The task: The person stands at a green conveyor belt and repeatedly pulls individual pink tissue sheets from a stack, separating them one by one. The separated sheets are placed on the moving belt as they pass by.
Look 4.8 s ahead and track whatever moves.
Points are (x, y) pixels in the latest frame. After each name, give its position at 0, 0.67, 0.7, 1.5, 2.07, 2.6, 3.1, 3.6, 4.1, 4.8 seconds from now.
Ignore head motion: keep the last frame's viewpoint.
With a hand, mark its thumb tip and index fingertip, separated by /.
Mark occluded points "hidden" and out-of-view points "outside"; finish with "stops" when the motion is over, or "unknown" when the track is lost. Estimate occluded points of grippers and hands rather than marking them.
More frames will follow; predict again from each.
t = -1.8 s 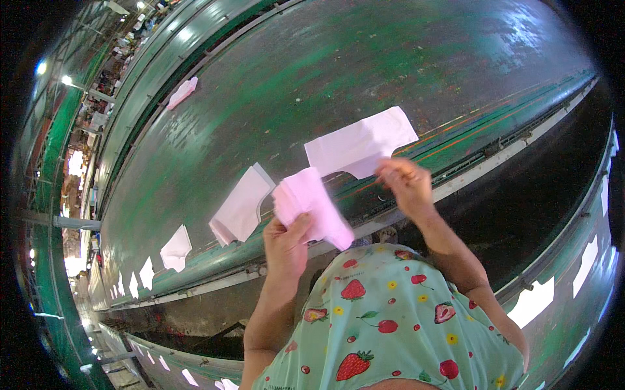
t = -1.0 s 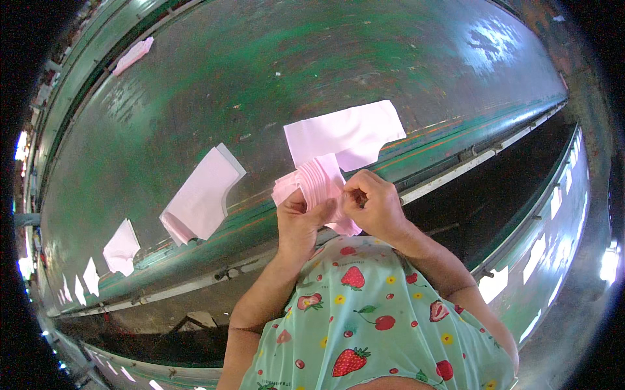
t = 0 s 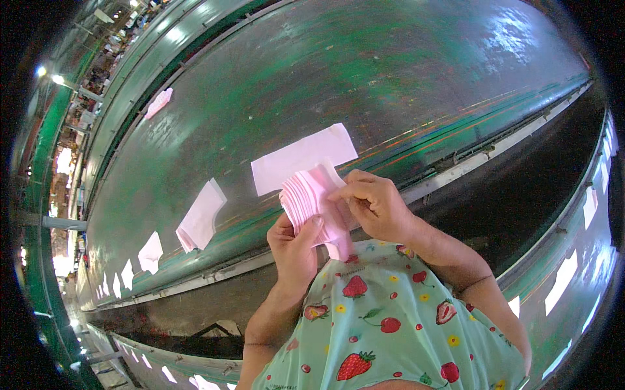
stack of pink sheets: (314, 203) (333, 210) (333, 210) (318, 209) (327, 198) (395, 171) (373, 192) (392, 150) (455, 107) (511, 105)
pink sheet: hidden hidden hidden hidden hidden (430, 147) (478, 71) (443, 96) stops
left hand: (315, 221)/(313, 207) (342, 225)/(341, 215) (342, 224)/(340, 212) (323, 219)/(312, 197) (332, 210)/(318, 185) (358, 180)/(348, 157) (351, 210)/(349, 185) (364, 169)/(363, 143) (455, 110)/(443, 97) (518, 113)/(514, 108)
right hand: (346, 204)/(334, 200) (356, 220)/(362, 217) (355, 219)/(361, 216) (338, 217)/(343, 214) (355, 207)/(358, 203) (478, 114)/(480, 106) (492, 68)/(488, 65) (446, 144)/(437, 141) (483, 107)/(477, 104) (521, 111)/(518, 108)

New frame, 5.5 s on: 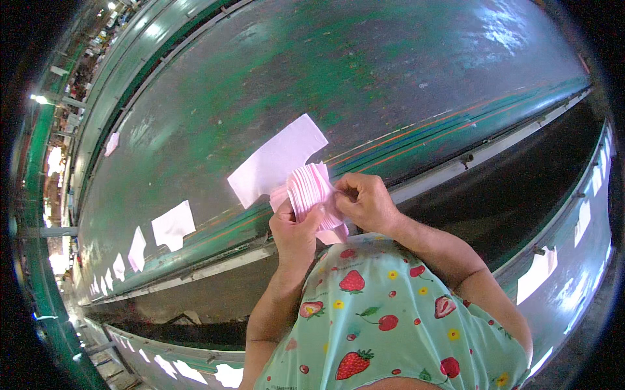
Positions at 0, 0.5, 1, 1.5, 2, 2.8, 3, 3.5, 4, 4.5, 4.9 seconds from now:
stack of pink sheets: (311, 196) (300, 201) (268, 214) (351, 168) (455, 124) (456, 116) (463, 111) (500, 107) (524, 115) (510, 115) (506, 104)
pink sheet: hidden (329, 194) (327, 180) (406, 125) (419, 119) stops
pink sheet: hidden hidden hidden hidden hidden hidden hidden hidden (506, 121) (540, 71) (509, 82)
left hand: (320, 208)/(315, 195) (311, 214)/(310, 203) (247, 219)/(258, 201) (318, 171)/(315, 147) (454, 130)/(448, 122) (462, 122)/(460, 116) (467, 120)/(464, 114) (507, 121)/(501, 110) (529, 125)/(518, 113) (516, 114)/(495, 94) (509, 103)/(487, 85)
right hand: (338, 197)/(338, 195) (332, 198)/(330, 197) (368, 152)/(366, 158) (468, 94)/(462, 93) (473, 116)/(467, 112) (479, 111)/(469, 105) (487, 104)/(478, 94) (512, 118)/(512, 119) (530, 118)/(531, 117) (561, 74)/(560, 68) (512, 86)/(507, 80)

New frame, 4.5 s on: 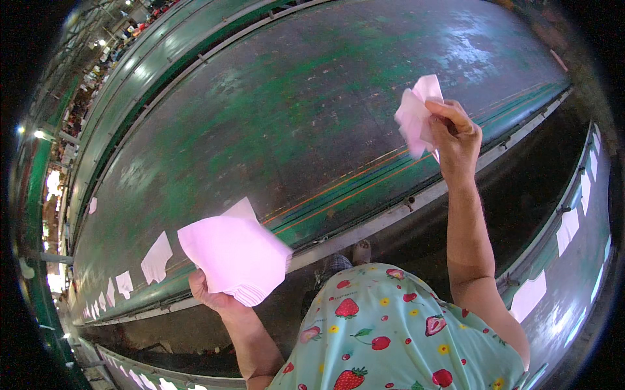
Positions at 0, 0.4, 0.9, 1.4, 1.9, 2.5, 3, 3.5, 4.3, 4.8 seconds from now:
stack of pink sheets: (236, 255) (242, 239) (260, 204) (350, 157) (415, 153) (409, 155) (380, 163) (423, 137) (489, 112) (489, 111)
pink sheet: (418, 117) (366, 150) stops
pink sheet: hidden hidden hidden hidden hidden (419, 160) (405, 169) (436, 131) (476, 105) (476, 105)
left hand: (201, 271)/(207, 242) (207, 255)/(215, 225) (244, 220)/(254, 192) (362, 179)/(359, 165) (423, 164)/(415, 153) (420, 163)/(414, 153) (375, 166)/(372, 160) (397, 129)/(390, 101) (489, 113)/(483, 108) (497, 119)/(494, 115)
right hand: (429, 118)/(424, 107) (331, 175)/(320, 169) (322, 192)/(316, 186) (376, 172)/(378, 159) (433, 151)/(429, 154) (429, 156)/(429, 160) (417, 159)/(415, 162) (462, 114)/(461, 114) (494, 106)/(490, 103) (504, 115)/(503, 111)

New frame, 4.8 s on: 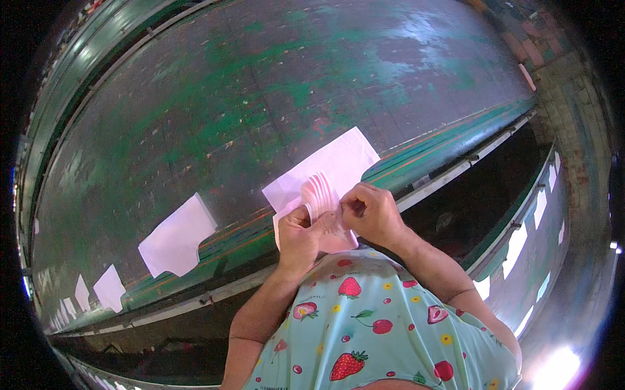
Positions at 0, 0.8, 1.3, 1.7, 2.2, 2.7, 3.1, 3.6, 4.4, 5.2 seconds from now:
stack of pink sheets: (316, 205) (404, 183) (426, 171) (432, 169) (423, 171) (409, 165) (403, 167) (398, 171) (363, 191) (458, 147)
pink sheet: hidden hidden hidden hidden hidden hidden hidden hidden (456, 108) (442, 118)
left hand: (329, 215)/(329, 207) (406, 198)/(402, 183) (430, 186)/(427, 174) (435, 185)/(427, 168) (429, 186)/(423, 169) (411, 176)/(408, 161) (410, 179)/(407, 168) (402, 184)/(401, 170) (330, 206)/(345, 181) (460, 148)/(447, 132)
right hand: (345, 210)/(347, 203) (419, 166)/(408, 160) (439, 180)/(438, 175) (444, 183)/(444, 182) (435, 184)/(434, 183) (427, 177)/(429, 178) (418, 182)/(421, 183) (410, 187)/(415, 188) (484, 104)/(483, 92) (468, 141)/(464, 137)

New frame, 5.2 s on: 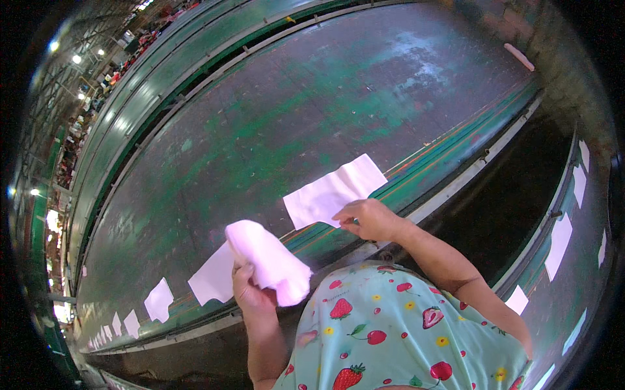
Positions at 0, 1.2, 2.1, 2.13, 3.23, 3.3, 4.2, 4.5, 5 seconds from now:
stack of pink sheets: (268, 259) (342, 218) (401, 186) (407, 184) (443, 179) (441, 181) (405, 197) (409, 192) (427, 166)
left hand: (249, 268)/(250, 247) (349, 224)/(349, 218) (405, 198)/(400, 188) (413, 193)/(408, 184) (448, 183)/(444, 178) (446, 184)/(442, 178) (384, 202)/(372, 195) (390, 187)/(378, 182) (423, 166)/(413, 158)
right hand: (346, 226)/(337, 223) (361, 221)/(363, 219) (415, 170)/(414, 170) (422, 171)/(421, 171) (457, 181)/(456, 181) (456, 182)/(455, 182) (462, 106)/(460, 105) (469, 116)/(465, 110) (451, 137)/(446, 132)

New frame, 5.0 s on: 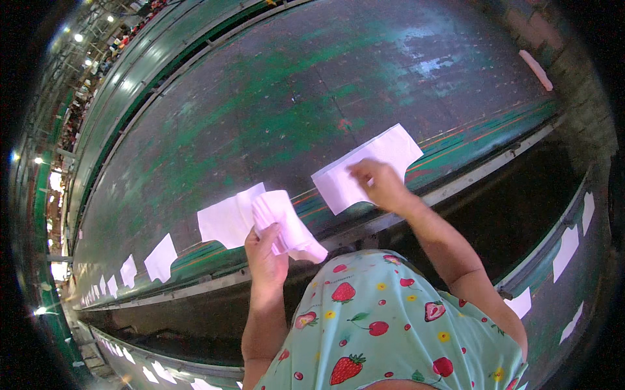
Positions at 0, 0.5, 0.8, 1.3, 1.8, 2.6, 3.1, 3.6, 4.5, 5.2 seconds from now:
stack of pink sheets: (285, 224) (279, 224) (276, 229) (277, 228) (305, 199) (422, 156) (422, 159) (410, 172) (401, 172) (455, 157)
pink sheet: hidden hidden hidden hidden hidden hidden hidden (427, 168) (478, 121) (480, 100)
left hand: (274, 226)/(272, 212) (262, 224)/(263, 212) (259, 231)/(261, 220) (275, 234)/(273, 224) (317, 212)/(311, 199) (428, 165)/(418, 151) (428, 165)/(425, 157) (413, 179)/(413, 168) (374, 182)/(367, 162) (442, 149)/(433, 135)
right hand: (361, 177)/(354, 170) (342, 205)/(345, 202) (349, 189)/(349, 193) (356, 192)/(348, 194) (334, 200)/(331, 193) (438, 146)/(435, 152) (437, 167)/(437, 165) (432, 179)/(434, 178) (507, 106)/(507, 102) (465, 120)/(457, 119)

